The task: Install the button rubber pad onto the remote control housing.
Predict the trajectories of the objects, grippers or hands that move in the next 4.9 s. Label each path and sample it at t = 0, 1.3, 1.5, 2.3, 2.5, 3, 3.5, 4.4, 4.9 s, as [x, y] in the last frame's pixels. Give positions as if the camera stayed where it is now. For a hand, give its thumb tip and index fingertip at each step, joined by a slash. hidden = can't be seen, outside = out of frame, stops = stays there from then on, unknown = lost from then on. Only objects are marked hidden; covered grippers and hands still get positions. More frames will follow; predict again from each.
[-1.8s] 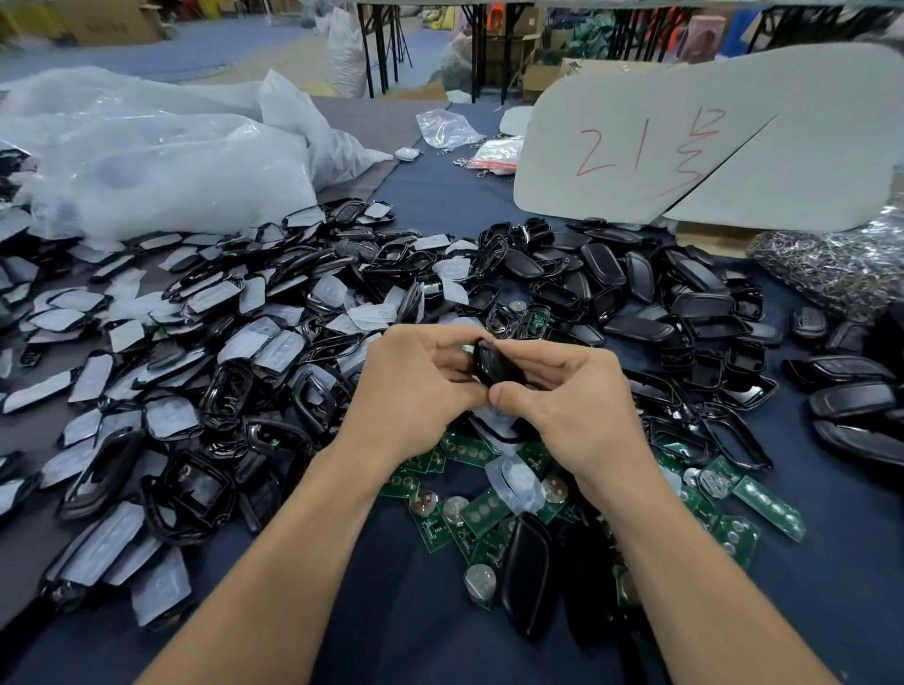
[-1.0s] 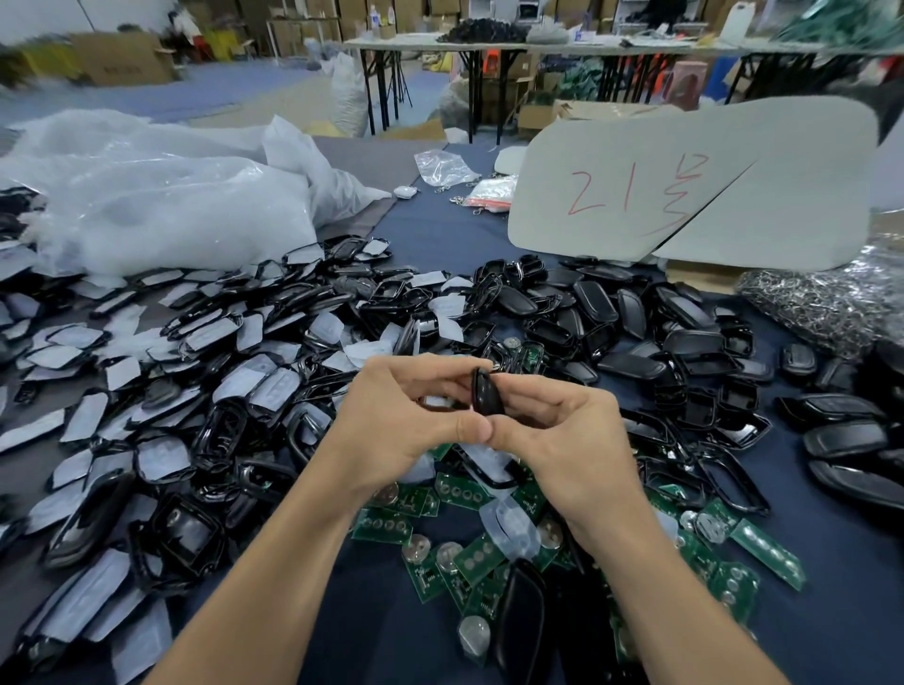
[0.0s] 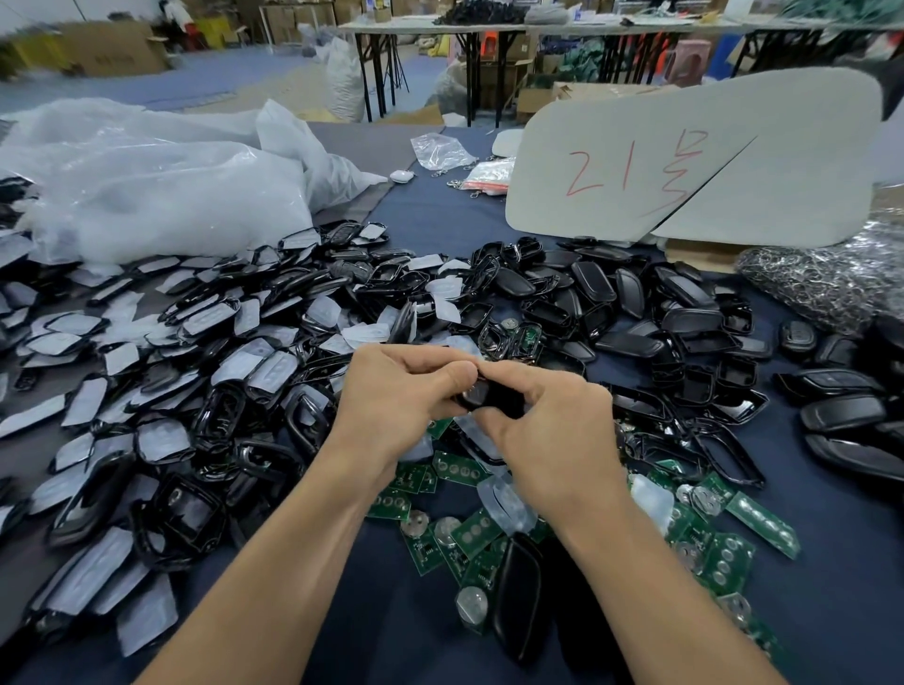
black key fob remote: [493, 394] [491, 368] [491, 367] [495, 382] [494, 380] [489, 378] [488, 377] [482, 391] [487, 374]
left hand: [472, 369]/[481, 358] [485, 376]/[494, 337] [483, 370]/[497, 330] [487, 370]/[497, 339] [489, 366]/[495, 334] [496, 369]/[490, 336] [493, 375]/[488, 340] [473, 383]/[478, 342] [471, 360]/[480, 331]
right hand: [477, 408]/[464, 360] [494, 389]/[504, 373] [492, 387]/[503, 362] [493, 390]/[488, 364] [497, 382]/[486, 362] [489, 391]/[487, 371] [480, 414]/[474, 371] [486, 405]/[488, 388] [493, 390]/[510, 378]

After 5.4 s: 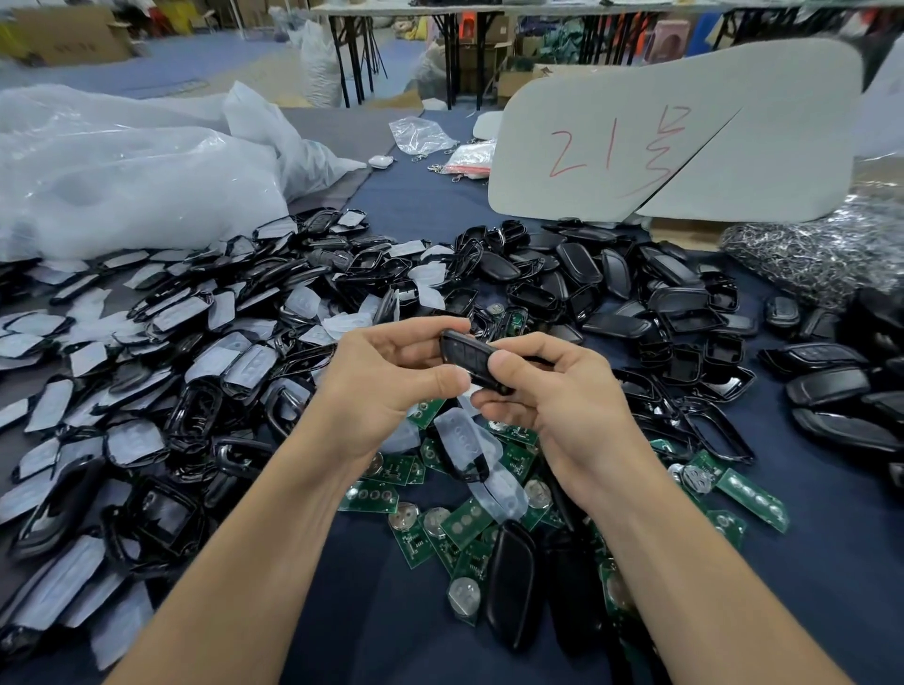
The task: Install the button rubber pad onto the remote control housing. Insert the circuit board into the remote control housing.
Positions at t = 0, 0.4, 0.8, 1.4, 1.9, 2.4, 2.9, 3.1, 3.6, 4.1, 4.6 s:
black key fob remote: [475, 360] [473, 361] [474, 362] [480, 369] [486, 377] [479, 352] [471, 361] [467, 346] [463, 353] [480, 337] [629, 399]
left hand: [473, 383]/[471, 321] [472, 376]/[464, 323] [468, 380]/[464, 324] [468, 340]/[471, 334] [462, 351]/[479, 345] [470, 352]/[483, 328] [471, 364]/[489, 334] [490, 342]/[493, 324] [449, 323]/[496, 334] [485, 333]/[517, 341] [559, 380]/[577, 342]
right hand: [491, 360]/[487, 352] [471, 401]/[476, 348] [476, 401]/[478, 351] [484, 398]/[477, 351] [490, 369]/[481, 356] [491, 364]/[481, 332] [483, 367]/[473, 338] [479, 360]/[475, 340] [463, 364]/[450, 364] [483, 358]/[471, 363] [793, 425]/[781, 403]

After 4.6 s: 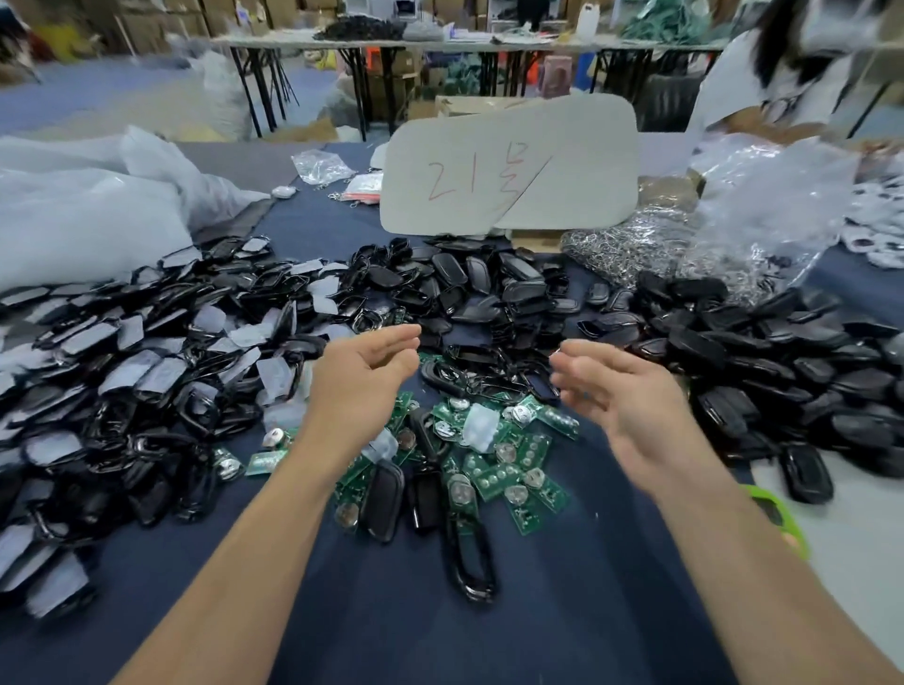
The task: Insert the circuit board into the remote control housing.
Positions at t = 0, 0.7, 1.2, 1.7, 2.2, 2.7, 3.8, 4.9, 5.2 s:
black key fob remote: [472, 362] [641, 410] stops
green circuit board: hidden hidden hidden hidden [502, 399] [537, 360] [432, 363] [429, 367] [416, 362]
black remote housing shell: hidden hidden hidden hidden hidden [447, 310] [428, 353] [427, 359] [411, 357]
left hand: [414, 352]/[422, 322] [415, 429]/[425, 374] [373, 398]/[316, 320] [433, 337]/[463, 315] [460, 339]/[456, 328] [427, 327]/[426, 319] [415, 365]/[425, 339] [426, 369]/[436, 347] [411, 369]/[427, 352]
right hand: [568, 363]/[562, 350] [485, 435]/[494, 400] [469, 473]/[480, 455] [544, 406]/[553, 422] [502, 391]/[497, 378] [542, 358]/[548, 358] [449, 350]/[453, 371] [442, 359]/[447, 373] [426, 372]/[425, 355]

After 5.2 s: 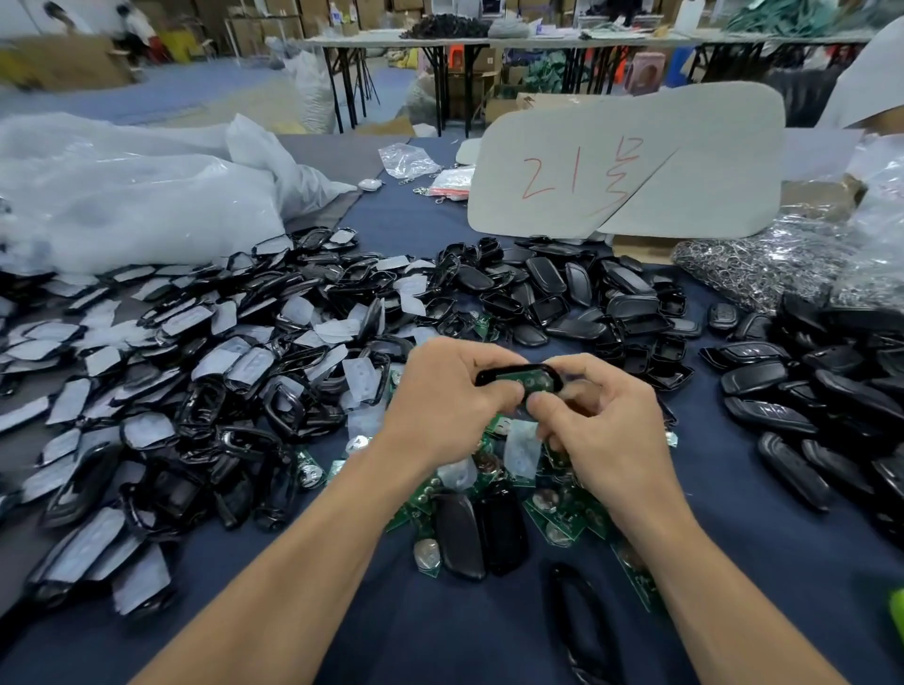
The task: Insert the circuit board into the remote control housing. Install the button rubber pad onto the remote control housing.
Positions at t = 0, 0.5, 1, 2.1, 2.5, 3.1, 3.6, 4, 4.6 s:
green circuit board: [523, 383] [212, 284] [163, 298] [426, 348] [405, 351] [417, 359] [429, 354] [429, 356] [410, 343]
black remote housing shell: [517, 377] [211, 283] [169, 303] [424, 347] [404, 351] [414, 363] [427, 359] [430, 362] [407, 351]
black remote cover with translucent rubber pad: hidden hidden hidden [484, 354] [455, 368] [477, 352] [477, 363] [477, 361] [473, 378]
left hand: [513, 390]/[539, 374] [225, 304]/[213, 291] [174, 315]/[163, 298] [441, 365]/[452, 348] [425, 370]/[428, 346] [413, 355]/[437, 347] [420, 344]/[430, 316] [430, 347]/[430, 323] [403, 333]/[402, 315]
right hand: [532, 396]/[535, 377] [329, 372]/[312, 373] [262, 366]/[247, 367] [473, 370]/[482, 361] [464, 393]/[460, 310] [449, 384]/[445, 354] [474, 360]/[452, 347] [471, 356]/[449, 343] [469, 381]/[447, 374]

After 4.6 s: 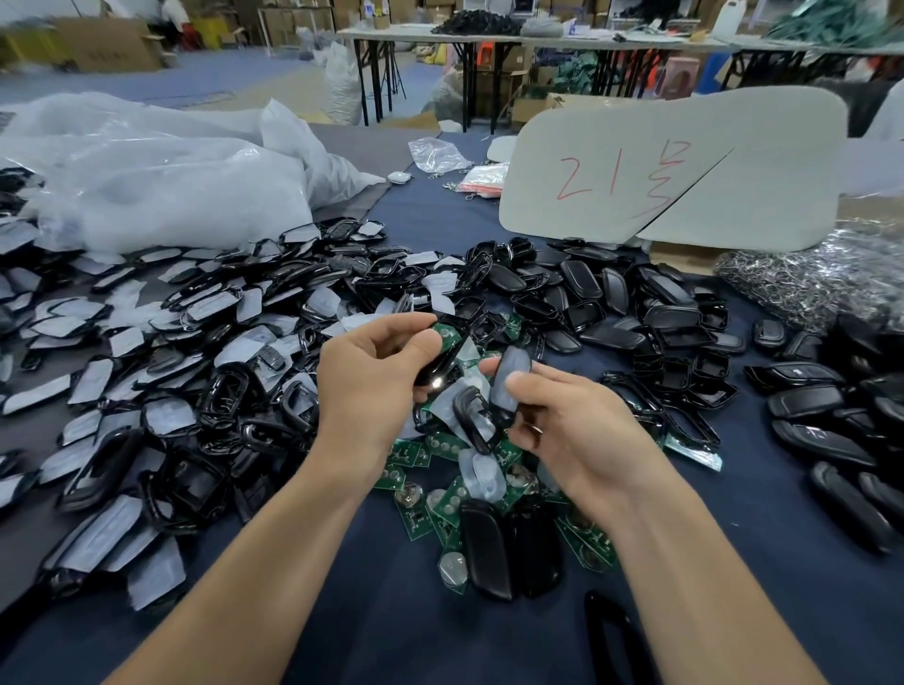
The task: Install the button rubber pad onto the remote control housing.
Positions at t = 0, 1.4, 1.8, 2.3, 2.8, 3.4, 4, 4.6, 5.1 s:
green circuit board: [444, 343] [493, 363] [490, 367] [512, 366] [536, 365] [516, 358] [503, 376] [502, 376] [494, 377]
black remote housing shell: [439, 352] [490, 361] [483, 366] [502, 366] [495, 348] [491, 373] stops
black remote cover with translucent rubber pad: [508, 384] [469, 456] stops
left hand: [435, 332]/[438, 314] [487, 381]/[489, 338] [497, 394]/[491, 346] [499, 388]/[499, 357] [474, 360]/[477, 340] [478, 375]/[490, 362] [484, 380]/[501, 359] [491, 380]/[496, 363] [483, 386]/[486, 372]
right hand: [502, 387]/[480, 378] [500, 371]/[515, 339] [494, 371]/[509, 351] [497, 379]/[519, 352] [510, 356]/[523, 343] [526, 351]/[510, 341] [513, 359]/[518, 358] [518, 357]/[523, 376] [494, 362]/[512, 383]

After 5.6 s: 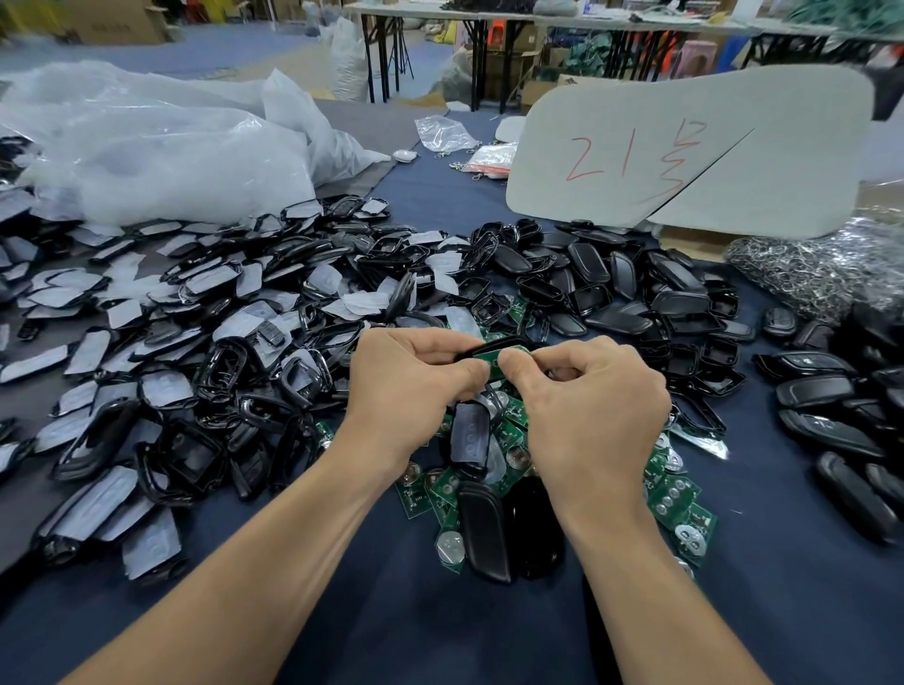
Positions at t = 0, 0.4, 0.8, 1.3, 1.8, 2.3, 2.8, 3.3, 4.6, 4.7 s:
green circuit board: [496, 359] [490, 359] [445, 316] [437, 323] [478, 347] [455, 335] [453, 337] hidden hidden hidden
black remote housing shell: [493, 350] [493, 351] [444, 316] [440, 332] [478, 347] [455, 340] [452, 343] [466, 345] [422, 332] [425, 332]
black remote cover with translucent rubber pad: [469, 436] [469, 436] [469, 430] [498, 387] [509, 388] [497, 365] [506, 360] [504, 355] hidden hidden
left hand: [487, 367]/[493, 341] [476, 365]/[489, 342] [441, 333]/[440, 308] [459, 344]/[457, 335] [491, 372]/[497, 367] [487, 365]/[492, 349] [472, 351]/[486, 347] [484, 338]/[517, 309] [415, 325]/[421, 309] [420, 322]/[426, 307]
right hand: [495, 342]/[515, 364] [497, 348]/[499, 349] [467, 374]/[484, 392] [500, 357]/[507, 359] [514, 348]/[521, 349] [508, 358]/[480, 342] [507, 358]/[497, 334] [503, 363]/[498, 327] [454, 443]/[419, 409] [453, 439]/[426, 399]

